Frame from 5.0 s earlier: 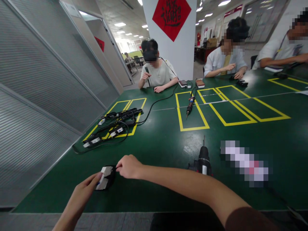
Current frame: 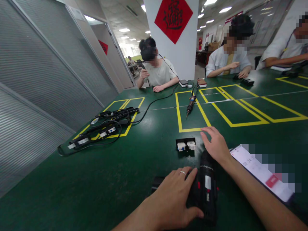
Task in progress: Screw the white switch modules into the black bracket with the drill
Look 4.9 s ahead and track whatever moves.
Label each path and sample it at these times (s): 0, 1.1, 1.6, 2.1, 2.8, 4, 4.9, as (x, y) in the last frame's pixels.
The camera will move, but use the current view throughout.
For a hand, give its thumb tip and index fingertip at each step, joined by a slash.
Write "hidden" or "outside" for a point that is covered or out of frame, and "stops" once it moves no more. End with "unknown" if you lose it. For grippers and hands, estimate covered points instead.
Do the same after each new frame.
black and red cordless drill: (204, 187) hidden (135, 206) (141, 213) (142, 210) (144, 196) (145, 196)
right hand: (203, 134)/(201, 130) (196, 138)/(193, 138) stops

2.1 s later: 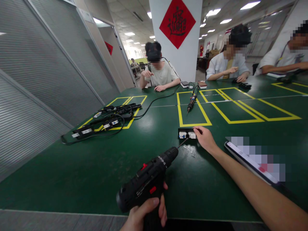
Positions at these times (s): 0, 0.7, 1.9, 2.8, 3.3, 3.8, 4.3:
black and red cordless drill: (146, 184) (146, 182) (147, 173) stops
left hand: (157, 197)/(166, 187) (157, 194)/(166, 188) (157, 186)/(165, 181) stops

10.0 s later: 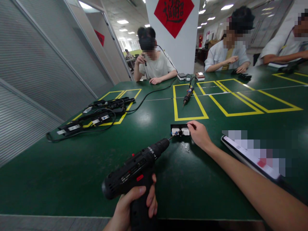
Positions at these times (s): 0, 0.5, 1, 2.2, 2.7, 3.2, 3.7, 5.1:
black and red cordless drill: (134, 172) (134, 172) (134, 172) (134, 172) (134, 172) (134, 174) (120, 181) (133, 180)
left hand: (145, 186)/(155, 182) (145, 186)/(156, 180) (146, 186)/(156, 181) (145, 186)/(155, 181) (145, 186)/(155, 182) (143, 190)/(155, 182) (132, 205)/(145, 171) (146, 195)/(153, 195)

